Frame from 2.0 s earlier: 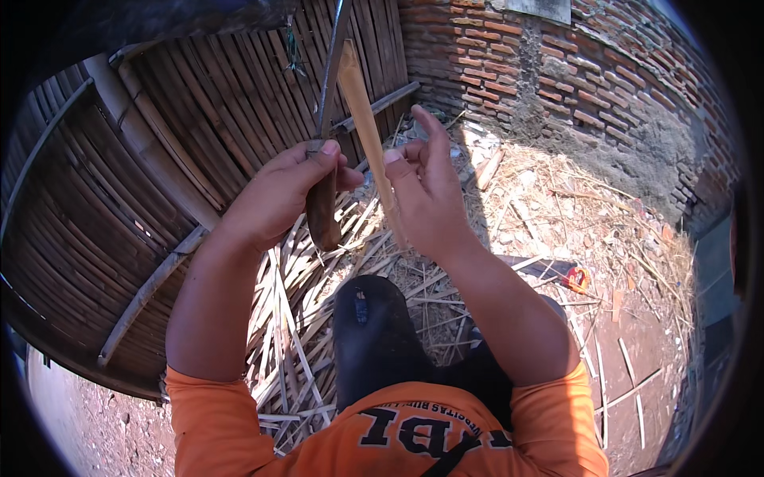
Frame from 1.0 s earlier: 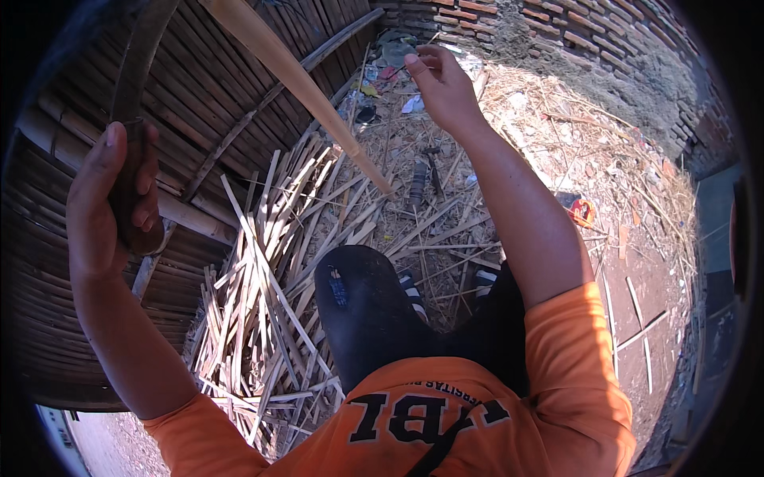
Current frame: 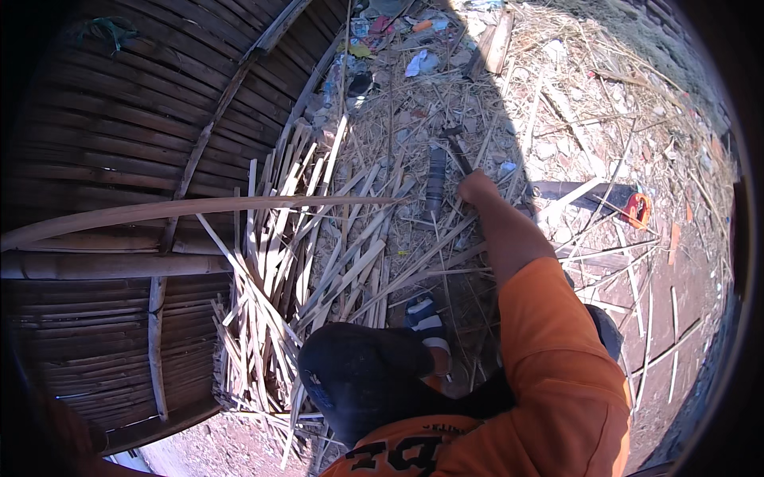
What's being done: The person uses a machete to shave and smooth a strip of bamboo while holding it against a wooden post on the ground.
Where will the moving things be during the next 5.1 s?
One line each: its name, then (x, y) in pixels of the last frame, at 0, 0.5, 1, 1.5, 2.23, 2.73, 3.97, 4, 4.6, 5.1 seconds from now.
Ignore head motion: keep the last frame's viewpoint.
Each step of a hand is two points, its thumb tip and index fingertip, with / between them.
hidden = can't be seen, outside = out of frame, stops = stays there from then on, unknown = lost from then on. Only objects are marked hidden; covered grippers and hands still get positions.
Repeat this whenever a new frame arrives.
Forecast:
long bamboo strip: (215, 205) (71, 290) hidden hidden hidden hidden hidden hidden hidden hidden
black-handled hammer: (461, 157) (520, 20) hidden hidden hidden hidden hidden hidden hidden hidden
right hand: (461, 182)/(469, 181) (524, 62)/(520, 83) unknown

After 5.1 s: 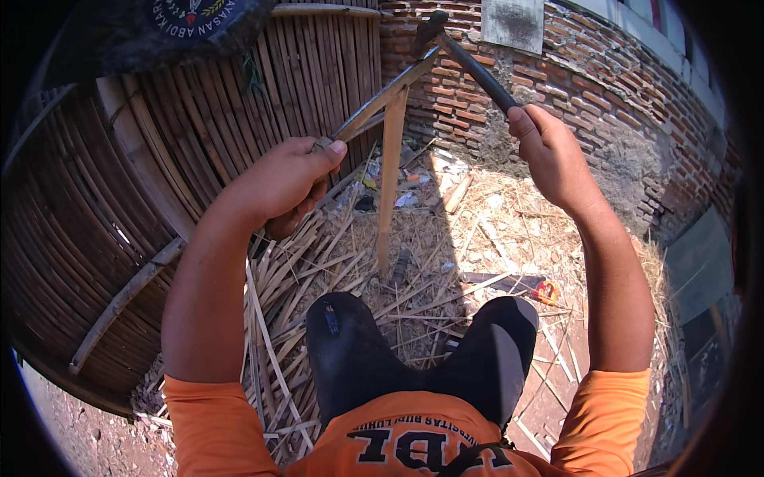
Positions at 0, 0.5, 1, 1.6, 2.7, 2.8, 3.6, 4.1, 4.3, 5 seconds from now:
machete with wooden handle: (356, 123) (363, 129) (367, 128) (368, 127) (370, 135) (370, 136) (338, 137) (370, 140) (370, 142) (361, 145)
long bamboo strip: (388, 184) (394, 186) (394, 184) (395, 184) (398, 185) (399, 186) (392, 161) (393, 170) (393, 170) (384, 173)
black-handled hammer: (479, 73) (476, 75) (521, 46) (492, 73) (487, 86) (512, 79) (492, 163) (521, 113) (473, 118) (469, 125)
left hand: (344, 140)/(330, 175) (349, 148)/(334, 180) (353, 148)/(338, 180) (353, 144)/(340, 178) (357, 156)/(342, 186) (357, 159)/(343, 188) (327, 157)/(319, 185) (353, 160)/(341, 185) (358, 164)/(344, 189) (348, 170)/(333, 194)
right hand: (515, 105)/(517, 128) (513, 103)/(518, 130) (548, 90)/(544, 120) (531, 103)/(532, 132) (522, 118)/(526, 149) (539, 118)/(529, 152) (507, 192)/(492, 214) (533, 149)/(516, 174) (497, 148)/(501, 169) (494, 154)/(499, 174)

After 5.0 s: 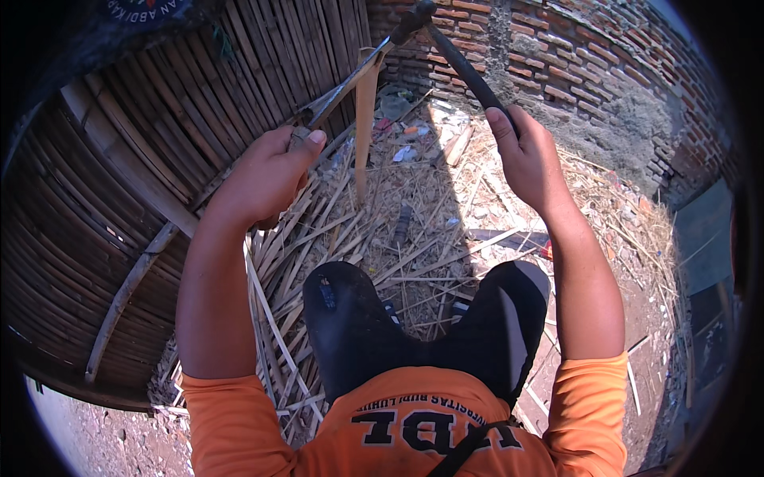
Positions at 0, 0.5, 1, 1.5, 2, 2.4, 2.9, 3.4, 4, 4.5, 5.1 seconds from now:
machete with wooden handle: (333, 101) (326, 109) (319, 125) (323, 126) (314, 86) (312, 89) (304, 81) (303, 75) (302, 79) (304, 83) (311, 94)
long bamboo strip: (363, 131) (359, 131) (353, 132) (351, 127) (344, 103) (339, 103) (331, 99) (329, 91) (328, 94) stops
black-handled hammer: (463, 68) (470, 47) (491, 47) (464, 57) (425, 46) (404, 57) (389, 40) (403, 24) (394, 25) (411, 13) (375, 47)
left hand: (319, 132)/(305, 162) (312, 140)/(298, 168) (306, 155)/(290, 183) (309, 154)/(292, 175) (300, 113)/(287, 138) (303, 114)/(289, 137) (296, 105)/(286, 126) (293, 96)/(284, 119) (294, 100)/(285, 124) (300, 106)/(290, 128) (303, 115)/(294, 136)
right hand: (497, 102)/(504, 126) (499, 92)/(502, 115) (499, 98)/(495, 123) (478, 103)/(471, 125) (428, 82)/(438, 99) (415, 80)/(428, 99) (397, 63)/(409, 83) (392, 46)/(403, 64) (395, 44)/(410, 62) (398, 32)/(407, 48) (385, 65)/(400, 81)

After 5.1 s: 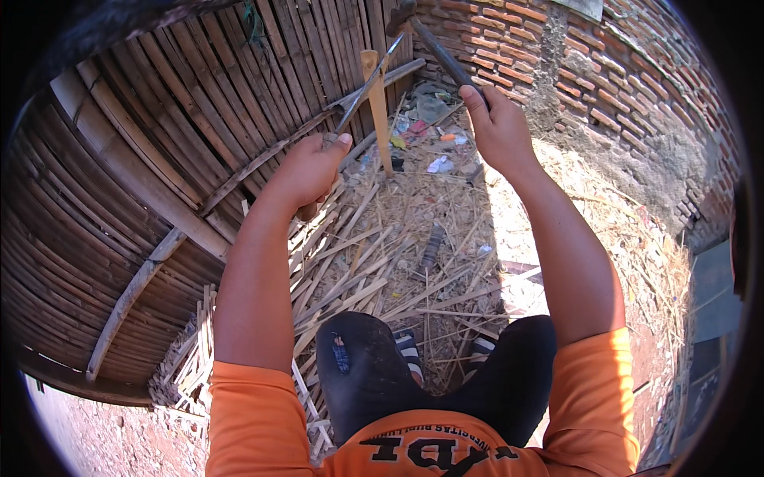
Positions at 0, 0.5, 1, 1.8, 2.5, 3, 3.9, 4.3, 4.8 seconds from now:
machete with wooden handle: (356, 107) (354, 116) (349, 117) (354, 131) (354, 140) (398, 155) (478, 181) (464, 181) (431, 174)
long bamboo strip: (380, 116) (377, 116) (372, 114) (370, 120) (359, 116) (382, 132) (473, 165) (463, 173) (443, 184)
black-handled hammer: (444, 56) (446, 59) (469, 64) (451, 71) (466, 192) (479, 231) stops
left hand: (343, 136)/(330, 161) (343, 147)/(331, 168) (339, 147)/(329, 169) (343, 162)/(332, 185) (358, 171)/(352, 191) (418, 175)/(420, 194) (483, 105)/(461, 93) (469, 106)/(450, 94) (437, 138)/(418, 127)
right hand: (462, 87)/(473, 108) (461, 97)/(467, 117) (469, 104)/(469, 124) (455, 110)/(459, 127) (475, 208)/(481, 221) (419, 212)/(416, 201) (496, 240)/(499, 230) (483, 237)/(491, 234) (454, 239)/(467, 225)

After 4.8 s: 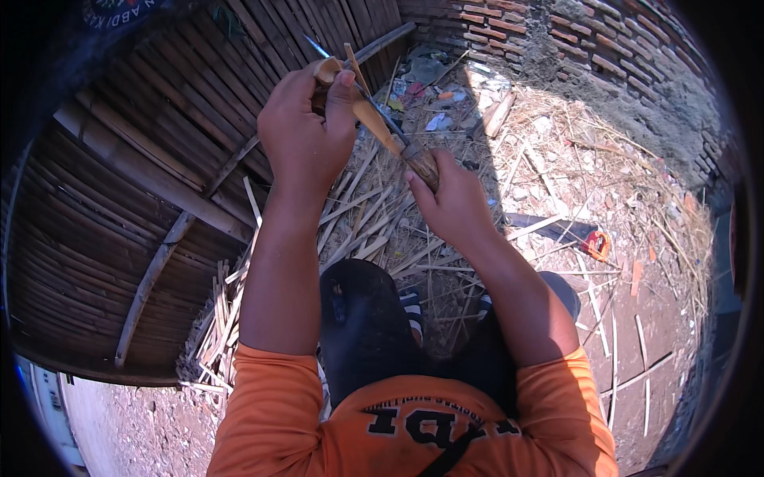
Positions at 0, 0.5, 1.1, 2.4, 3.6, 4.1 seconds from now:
machete with wooden handle: (384, 117) (363, 132) (345, 183) (332, 198) (339, 215) (379, 181)
long bamboo strip: (370, 117) (334, 122) (301, 179) (299, 202) (285, 208) (345, 180)
left hand: (349, 74)/(336, 70) (302, 100)/(296, 96) (239, 196)/(236, 185) (214, 243)/(209, 234) (113, 311)/(114, 287) (227, 259)/(222, 250)
right hand: (415, 178)/(433, 164) (398, 187)/(415, 170) (383, 220)/(399, 208) (367, 237)/(380, 223) (396, 250)/(404, 228) (424, 216)/(434, 201)

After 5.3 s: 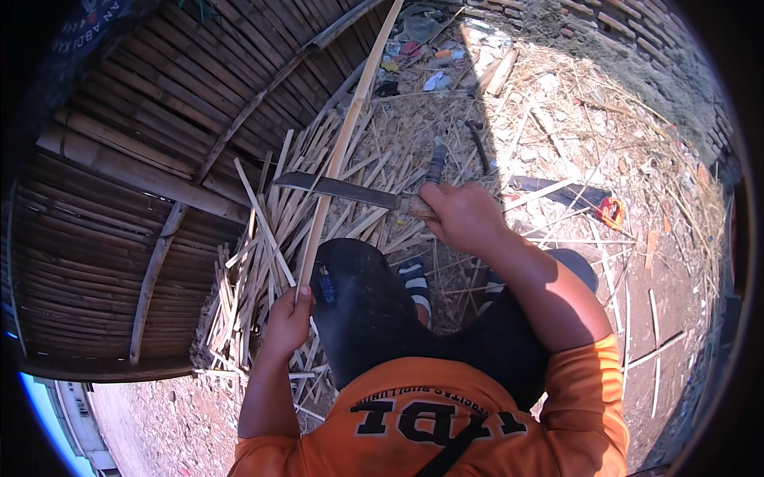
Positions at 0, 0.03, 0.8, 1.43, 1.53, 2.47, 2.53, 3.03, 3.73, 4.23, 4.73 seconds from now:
machete with wooden handle: (364, 196) (363, 198) (374, 190) (379, 196) (374, 204) (382, 193) (381, 194) (387, 193) (380, 198) (365, 236) (372, 203)
long bamboo strip: (338, 155) (337, 155) (400, 183) (391, 188) (386, 191) (385, 200) (384, 199) (389, 202) (388, 202) (394, 205) (393, 192)
left hand: (305, 287)/(311, 307) (306, 290)/(312, 310) (329, 315)/(330, 330) (315, 331)/(316, 347) (316, 332)/(319, 350) (310, 345)/(313, 360) (310, 345)/(314, 359) (314, 348)/(317, 362) (313, 355)/(317, 368) (317, 354)/(320, 368) (317, 348)/(321, 364)
right hand: (432, 220)/(430, 200) (431, 221)/(427, 201) (435, 216)/(436, 201) (442, 214)/(440, 205) (435, 220)/(433, 212) (441, 220)/(441, 207) (440, 219)/(441, 207) (449, 196)/(445, 191) (430, 222)/(436, 209) (436, 218)/(430, 209) (431, 227)/(431, 211)

